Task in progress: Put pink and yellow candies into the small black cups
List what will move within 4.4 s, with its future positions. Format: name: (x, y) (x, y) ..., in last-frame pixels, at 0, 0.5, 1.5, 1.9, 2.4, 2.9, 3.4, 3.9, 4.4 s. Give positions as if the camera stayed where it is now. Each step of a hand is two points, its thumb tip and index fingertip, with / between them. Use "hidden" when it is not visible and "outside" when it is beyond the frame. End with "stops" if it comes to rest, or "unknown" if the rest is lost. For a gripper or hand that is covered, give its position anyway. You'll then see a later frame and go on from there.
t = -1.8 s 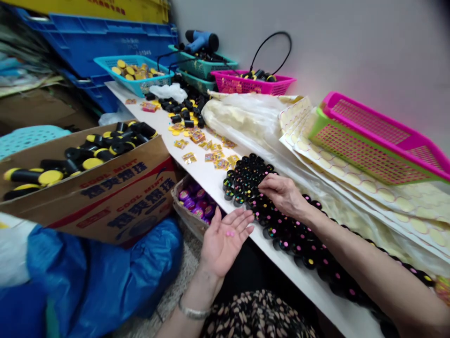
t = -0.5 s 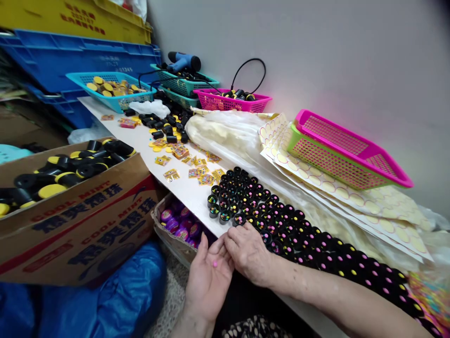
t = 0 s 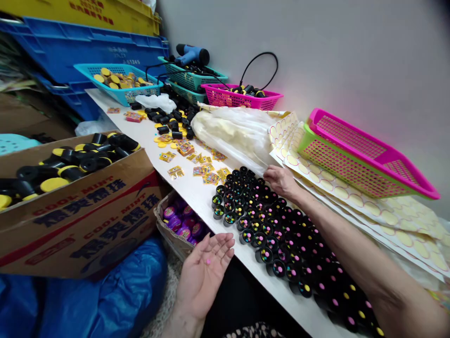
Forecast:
pink candy: (207, 261) (208, 256) (212, 251) (213, 251) (212, 252) hidden hidden hidden hidden
left hand: (213, 238)/(224, 235) (216, 238)/(222, 234) (218, 235)/(223, 231) (220, 235)/(224, 232) (217, 232)/(227, 230) (206, 228)/(235, 224) (217, 236)/(235, 233) (212, 237)/(235, 237) (213, 260)/(223, 270)
right hand: (266, 177)/(264, 182) (263, 179)/(261, 182) (266, 181)/(262, 185) (266, 181)/(262, 185) (266, 179)/(263, 182) (225, 262)/(214, 262) (235, 245)/(228, 250) (238, 245)/(229, 249) (257, 178)/(254, 180)

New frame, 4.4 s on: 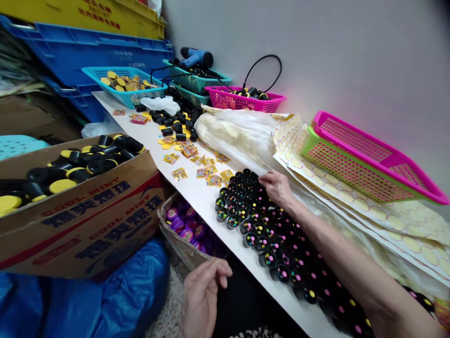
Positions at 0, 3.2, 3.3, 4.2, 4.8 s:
right hand: (261, 180)/(257, 183) outside outside outside outside

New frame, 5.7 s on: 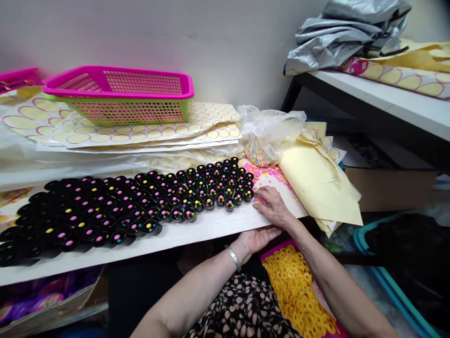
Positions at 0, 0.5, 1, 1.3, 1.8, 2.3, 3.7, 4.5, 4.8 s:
handful of pink and yellow candies: (259, 200) (260, 209) (258, 228) (256, 239) (172, 297) outside outside outside outside
left hand: (261, 213)/(270, 209) (262, 213)/(269, 208) (259, 226)/(261, 223) (260, 222)/(267, 220) (177, 265)/(179, 281) (48, 316)/(37, 329) (6, 312)/outside outside outside
right hand: (255, 204)/(253, 196) (262, 210)/(258, 211) (259, 241)/(251, 244) (257, 206)/(252, 208) (202, 253)/(203, 259) (174, 246)/(179, 247) (104, 257)/(100, 260) (21, 237)/(39, 237) (27, 237)/(46, 237)

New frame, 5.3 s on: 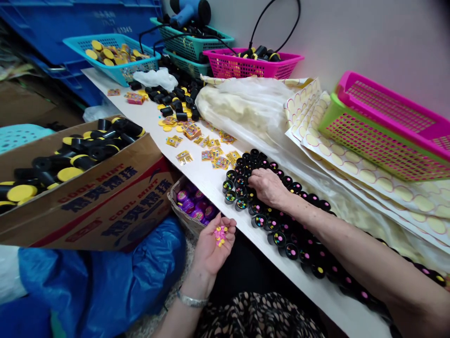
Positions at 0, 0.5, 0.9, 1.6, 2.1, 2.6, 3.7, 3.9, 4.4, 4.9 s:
handful of pink and yellow candies: (221, 234) (225, 229) (224, 236) (220, 237) (222, 236) (222, 236) (223, 244) (224, 243) (223, 240) (221, 235)
left hand: (221, 217)/(227, 222) (214, 208)/(235, 207) (212, 210)/(234, 209) (219, 215)/(234, 215) (221, 214)/(235, 214) (221, 214)/(235, 215) (217, 216)/(231, 216) (228, 223)/(231, 220) (227, 218)/(230, 214) (225, 217)/(232, 218)
right hand: (251, 184)/(253, 190) (254, 196)/(248, 201) (237, 226)/(235, 229) (244, 189)/(243, 194) (243, 190)/(245, 195) (243, 191)/(244, 196) (229, 232)/(226, 232) (232, 228)/(236, 230) (231, 228)/(232, 228) (240, 189)/(240, 194)

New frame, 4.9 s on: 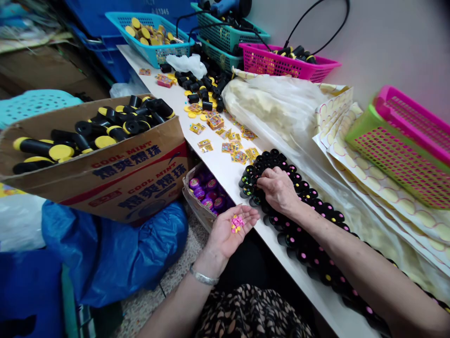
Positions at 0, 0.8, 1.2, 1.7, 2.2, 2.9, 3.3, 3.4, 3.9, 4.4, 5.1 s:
handful of pink and yellow candies: (237, 223) (236, 224) (236, 223) (237, 227) (236, 226) (230, 216) (230, 215) (231, 216) (232, 223) (234, 227) (235, 229)
left hand: (242, 208)/(249, 209) (241, 207)/(248, 209) (223, 198)/(249, 202) (232, 202)/(249, 208) (230, 201)/(252, 202) (223, 194)/(244, 197) (225, 193)/(243, 197) (224, 193)/(244, 197) (224, 198)/(247, 200) (230, 201)/(248, 206) (236, 204)/(252, 210)
right hand: (259, 184)/(258, 189) (262, 183)/(259, 186) (251, 223)/(244, 225) (248, 227)/(250, 229) (250, 213)/(248, 217) (251, 189)/(251, 194) (248, 191)/(252, 196) (249, 190)/(252, 196) (242, 221)/(238, 221) (247, 218)/(246, 220) (255, 212)/(249, 216)

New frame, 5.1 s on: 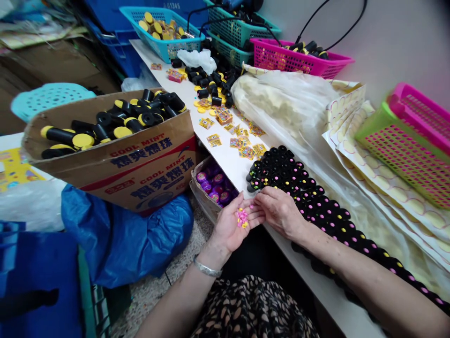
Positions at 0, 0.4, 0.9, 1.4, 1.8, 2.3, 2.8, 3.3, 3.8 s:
left hand: (244, 196)/(260, 201) (242, 194)/(258, 199) (240, 195)/(252, 199) (239, 193)/(252, 198) (235, 189)/(259, 193) (244, 193)/(264, 194) (243, 192)/(263, 193) (242, 189)/(262, 190) (238, 188)/(256, 192)
right hand: (262, 204)/(256, 207) (259, 200)/(253, 204) (256, 172)/(253, 175) (256, 172)/(257, 179) (255, 203)/(253, 208) (258, 205)/(258, 208) (253, 211)/(253, 213) (252, 209)/(254, 213) (291, 169)/(286, 173)

